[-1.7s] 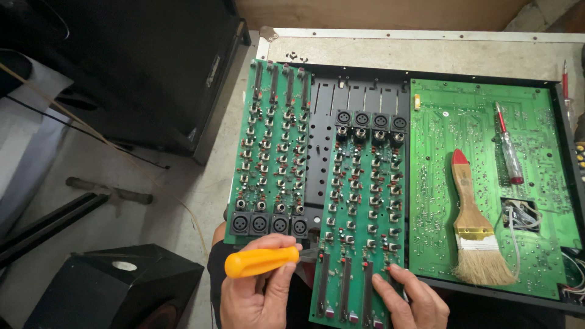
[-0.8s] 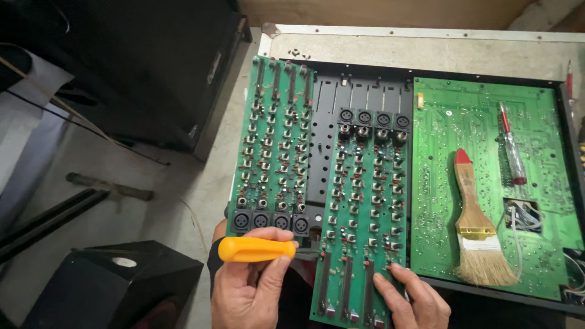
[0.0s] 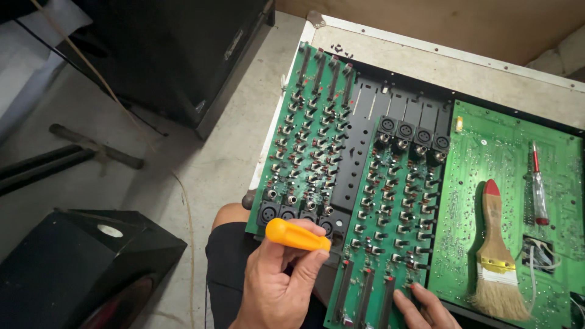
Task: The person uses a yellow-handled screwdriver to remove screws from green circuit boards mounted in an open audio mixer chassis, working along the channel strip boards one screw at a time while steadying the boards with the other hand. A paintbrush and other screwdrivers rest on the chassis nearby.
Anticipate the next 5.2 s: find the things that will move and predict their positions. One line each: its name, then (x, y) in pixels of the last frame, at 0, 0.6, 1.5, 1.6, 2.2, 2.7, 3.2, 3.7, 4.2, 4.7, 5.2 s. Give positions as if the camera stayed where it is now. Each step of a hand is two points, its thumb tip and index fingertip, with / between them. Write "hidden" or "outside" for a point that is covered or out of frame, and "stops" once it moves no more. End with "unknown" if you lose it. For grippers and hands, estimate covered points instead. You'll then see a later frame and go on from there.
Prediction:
yellow-handled screwdriver: (304, 239) (299, 247) (335, 241) (339, 242) (347, 235) (335, 218) (311, 236) (310, 243) (317, 250) (319, 249) (324, 250)
left hand: (320, 253)/(311, 233) (318, 256)/(312, 232) (356, 254)/(338, 234) (360, 253)/(342, 234) (367, 247)/(349, 227) (355, 235)/(335, 220) (332, 245)/(316, 225) (332, 253)/(317, 233) (336, 260)/(330, 237) (337, 261)/(329, 236) (342, 263)/(335, 240)
right hand: (406, 309)/(393, 291) (380, 315)/(391, 293) outside/(387, 290) stops

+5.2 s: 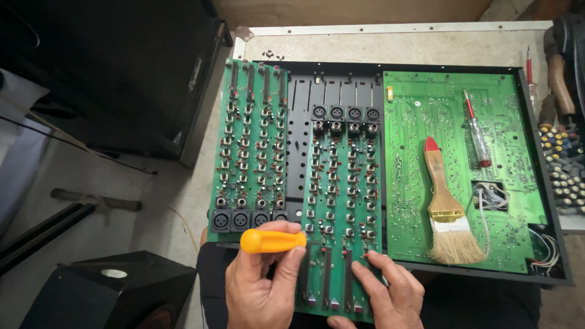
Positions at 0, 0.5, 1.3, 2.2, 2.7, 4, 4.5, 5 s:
yellow-handled screwdriver: (280, 241) (286, 237) (290, 234) (277, 240) (277, 235) (290, 234) (299, 235) (285, 239)
left hand: (299, 248)/(287, 229) (307, 245)/(293, 227) (311, 239)/(295, 224) (296, 245)/(283, 223) (293, 242)/(282, 218) (302, 243)/(296, 216) (308, 244)/(307, 217) (300, 248)/(294, 225)

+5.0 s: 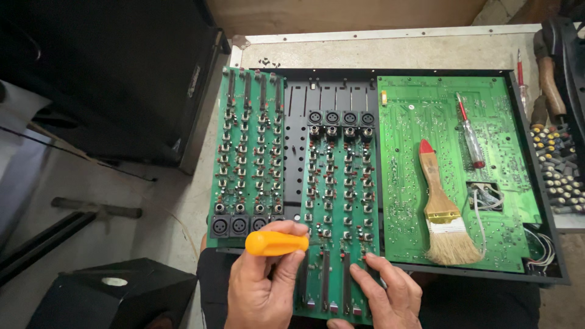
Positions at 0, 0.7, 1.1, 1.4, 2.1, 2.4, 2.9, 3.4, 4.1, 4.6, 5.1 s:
yellow-handled screwdriver: (283, 243) (294, 241) (288, 242) (282, 238) (276, 237) (276, 237) (282, 235) (286, 234) (293, 238) (306, 252) (340, 315)
left hand: (298, 251)/(292, 229) (308, 248)/(305, 224) (305, 252)/(298, 229) (300, 247)/(292, 230) (292, 241)/(286, 228) (291, 243)/(284, 228) (298, 242)/(292, 226) (303, 244)/(296, 225) (308, 249)/(300, 220) (319, 260)/(316, 231) (353, 306)/(343, 278)
right hand: (328, 316)/(358, 267) (327, 318)/(358, 269) (330, 320)/(357, 268) (330, 319)/(358, 268) (332, 318)/(358, 267) (332, 319)/(358, 268) (332, 320)/(357, 268) (331, 321)/(356, 269) (331, 321)/(356, 267) (332, 321)/(356, 267) (353, 318)/(379, 288)

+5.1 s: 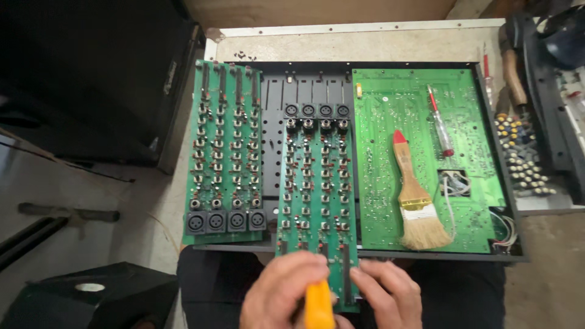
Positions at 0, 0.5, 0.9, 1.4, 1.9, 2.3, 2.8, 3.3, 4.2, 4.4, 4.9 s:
yellow-handled screwdriver: (319, 303) (366, 324) (384, 310) (392, 301) (421, 258) (416, 252) (418, 240) (414, 233) (402, 233) (401, 230) (406, 274)
left hand: (331, 294)/(321, 267) (359, 314)/(361, 297) (358, 303)/(338, 272) (354, 302)/(334, 263) (360, 310)/(342, 267) stops
right hand: (333, 307)/(357, 276) (362, 307)/(380, 298) (371, 315)/(392, 292) (366, 287)/(378, 269) (382, 250)/(395, 235) (377, 246)/(390, 233) (376, 234)/(389, 228) (372, 229)/(383, 228) (360, 229)/(374, 226) (359, 228)/(377, 226) (365, 256)/(379, 245)

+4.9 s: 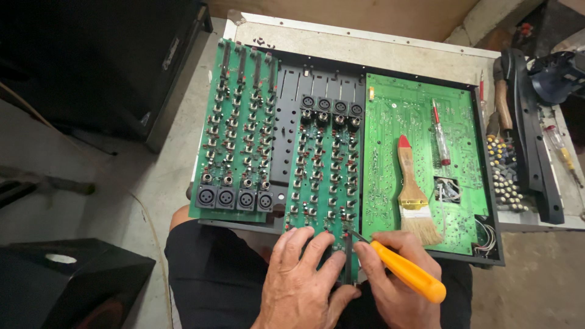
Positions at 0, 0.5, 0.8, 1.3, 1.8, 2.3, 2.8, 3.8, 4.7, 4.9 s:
yellow-handled screwdriver: (399, 266) (409, 247) (370, 288) (299, 264) (280, 239) (273, 227) (270, 202) (263, 186) (278, 166) (281, 172)
left hand: (354, 295)/(341, 253) (355, 294)/(341, 253) (335, 269)/(324, 227) (318, 258)/(318, 238) (317, 249)/(311, 232) (303, 229)/(294, 212) (300, 206)/(289, 191) (283, 197)/(278, 185) (297, 183)/(289, 168) (299, 190)/(289, 178)
right hand: (363, 247)/(377, 238) (369, 236)/(380, 233) (332, 267)/(348, 249) (304, 298)/(333, 256) (339, 280)/(356, 253) (343, 274)/(358, 246) (342, 225)/(359, 198) (343, 225)/(355, 200) stops

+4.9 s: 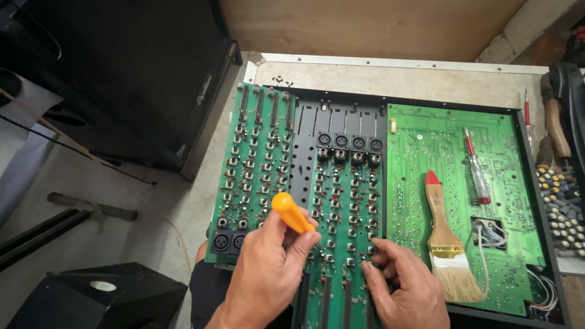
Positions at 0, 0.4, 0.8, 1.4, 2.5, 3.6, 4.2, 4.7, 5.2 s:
yellow-handled screwdriver: (295, 216) (290, 235) (286, 232) (289, 249) (282, 253) (281, 259) (276, 248) (277, 257) (279, 264)
left hand: (313, 236)/(304, 222) (308, 243)/(299, 229) (308, 246)/(298, 229) (312, 256)/(300, 240) (304, 261)/(294, 247) (303, 261)/(294, 244) (299, 253)/(289, 236) (298, 259)/(288, 243) (299, 262)/(290, 245)

